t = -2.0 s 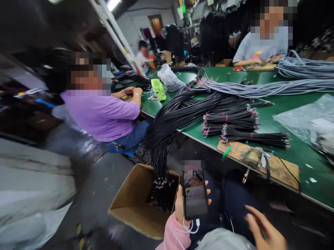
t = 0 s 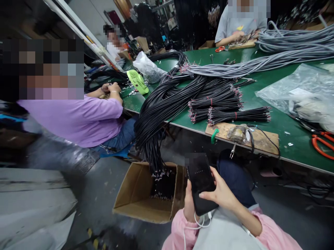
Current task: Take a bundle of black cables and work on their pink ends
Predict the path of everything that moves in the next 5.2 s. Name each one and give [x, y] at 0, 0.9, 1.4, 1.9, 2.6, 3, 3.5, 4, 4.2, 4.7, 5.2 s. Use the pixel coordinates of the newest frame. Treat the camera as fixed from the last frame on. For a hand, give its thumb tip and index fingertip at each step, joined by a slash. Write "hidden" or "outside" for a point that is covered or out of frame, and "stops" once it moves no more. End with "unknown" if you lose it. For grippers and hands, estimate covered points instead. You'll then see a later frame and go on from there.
black smartphone: [201, 184] [201, 183] [202, 183] [203, 184] [205, 186] [206, 186] [206, 187] [205, 187] [205, 187] [205, 186] [197, 192]
left hand: [192, 179]/[204, 175] [188, 177]/[210, 176] [189, 176]/[211, 176] [189, 177]/[210, 176] [192, 180]/[210, 174] [192, 180]/[211, 176] [193, 181]/[210, 177] [192, 179]/[211, 175] [192, 179]/[212, 176] [191, 180]/[213, 176] [185, 185]/[204, 180]
right hand: [200, 195]/[205, 167] [210, 197]/[211, 167] [211, 191]/[211, 167] [212, 188]/[212, 168] [209, 185]/[206, 167] [211, 185]/[208, 167] [210, 184]/[209, 166] [219, 186]/[212, 180] [219, 186]/[212, 181] [223, 181]/[219, 174] [209, 195]/[208, 197]

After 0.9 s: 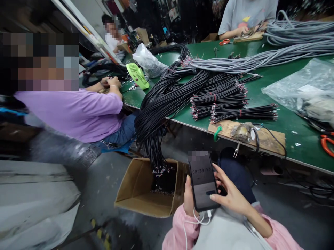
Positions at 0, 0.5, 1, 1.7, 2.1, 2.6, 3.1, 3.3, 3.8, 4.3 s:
black smartphone: [203, 181] [204, 181] [205, 183] [207, 185] [208, 185] [208, 185] [207, 186] [207, 186] [207, 185] [198, 190]
left hand: [189, 175]/[212, 174] [191, 175]/[213, 175] [191, 175]/[212, 175] [194, 178]/[212, 173] [194, 178]/[213, 175] [195, 179]/[212, 176] [194, 178]/[213, 174] [194, 178]/[214, 175] [193, 178]/[215, 175] [186, 183]/[205, 179]
right hand: [212, 196]/[213, 165] [213, 190]/[213, 166] [214, 187]/[214, 166] [211, 184]/[209, 165] [213, 184]/[211, 166] [213, 183]/[211, 165] [221, 185]/[214, 179] [221, 185]/[215, 180] [226, 180]/[221, 173] [210, 193]/[209, 195]

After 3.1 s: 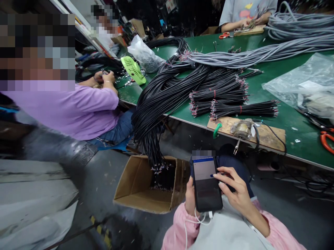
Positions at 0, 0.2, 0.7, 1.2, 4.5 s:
black smartphone: [207, 183] [206, 183] [206, 182] [198, 187] hidden
left hand: [193, 175]/[212, 171] [193, 175]/[214, 171] [192, 175]/[214, 172] [186, 180]/[205, 176] [305, 202]/[321, 181]
right hand: [220, 182]/[214, 176] [221, 182]/[214, 177] [225, 177]/[221, 170] [209, 189]/[208, 191] [299, 166]/[287, 161]

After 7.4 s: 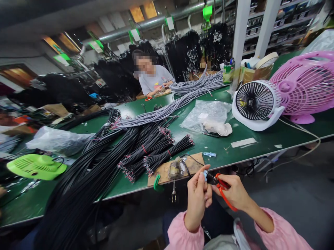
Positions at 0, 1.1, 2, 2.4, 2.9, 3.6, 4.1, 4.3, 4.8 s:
orange-handled scissors: [222, 187] [232, 179] [232, 180] [233, 180] [232, 178] [232, 178] [231, 183] [230, 189] [235, 195]
small light-blue plastic tool: [206, 176] [216, 162] [219, 163] [208, 144] [209, 140] stops
small light-blue plastic tool: [210, 154] [210, 154] [210, 154] [210, 154] [212, 155] [213, 160] [217, 169] [215, 171] [208, 174]
left hand: [204, 172]/[209, 167] [218, 160]/[220, 157] [220, 159]/[222, 158] [209, 146]/[209, 143] [212, 155]/[213, 154] [215, 162]/[218, 156] [219, 172]/[219, 165] [218, 172]/[219, 167] [214, 169]/[215, 177]
right hand: [212, 186]/[220, 189] [223, 176]/[228, 178] [226, 169]/[220, 181] [227, 166]/[222, 180] [231, 164]/[221, 178] [222, 177]/[228, 175] [221, 181]/[228, 184] [219, 185]/[226, 189] [223, 189]/[224, 198]

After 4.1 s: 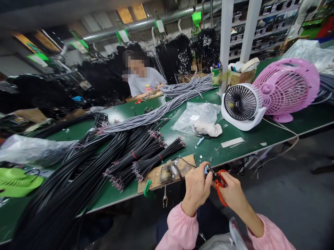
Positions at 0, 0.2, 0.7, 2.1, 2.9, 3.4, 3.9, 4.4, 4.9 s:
orange-handled scissors: [220, 183] [220, 188] [223, 193] [226, 138] stops
small light-blue plastic tool: [207, 169] [206, 171] [198, 176] [178, 211] [177, 216] [178, 219] [185, 226] [193, 225] [191, 212]
left hand: [209, 173]/[210, 165] [208, 173]/[209, 168] [204, 170]/[205, 178] [192, 201]/[190, 206] [177, 214]/[188, 223] [176, 217]/[183, 235] [180, 223]/[185, 241] [189, 219]/[193, 236] [189, 212]/[199, 222]
right hand: [212, 181]/[219, 184] [210, 185]/[217, 188] [213, 189]/[215, 198] [187, 198]/[188, 200] [181, 206]/[178, 210] [184, 215]/[183, 210] [191, 227]/[185, 223] [197, 220]/[193, 219] [194, 209]/[189, 207]

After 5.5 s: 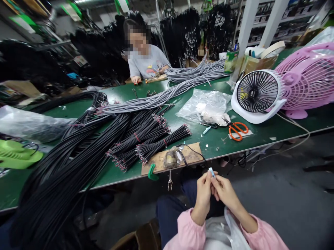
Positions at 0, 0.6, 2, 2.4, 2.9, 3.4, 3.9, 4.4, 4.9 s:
small light-blue plastic tool: [206, 131] [206, 131] [206, 128] [200, 180] [194, 195] [194, 196] [192, 200] [191, 200] [197, 206]
small light-blue plastic tool: [211, 172] [215, 162] [202, 196] [191, 196] [181, 214] [181, 217] [179, 219] [177, 217] [180, 220]
left hand: [211, 171]/[218, 174] [215, 161]/[223, 166] [209, 191]/[213, 196] [201, 189]/[206, 188] [191, 200]/[197, 200] [190, 202]/[198, 202] [188, 205]/[198, 209] [187, 203]/[196, 209] [192, 209]/[199, 220]
right hand: [210, 177]/[210, 185] [216, 164]/[218, 176] [205, 127]/[206, 130] [204, 198]/[195, 197] [195, 189]/[191, 187] [195, 189]/[192, 185] [195, 193]/[194, 192] [197, 199]/[192, 198] [200, 208]/[194, 204]

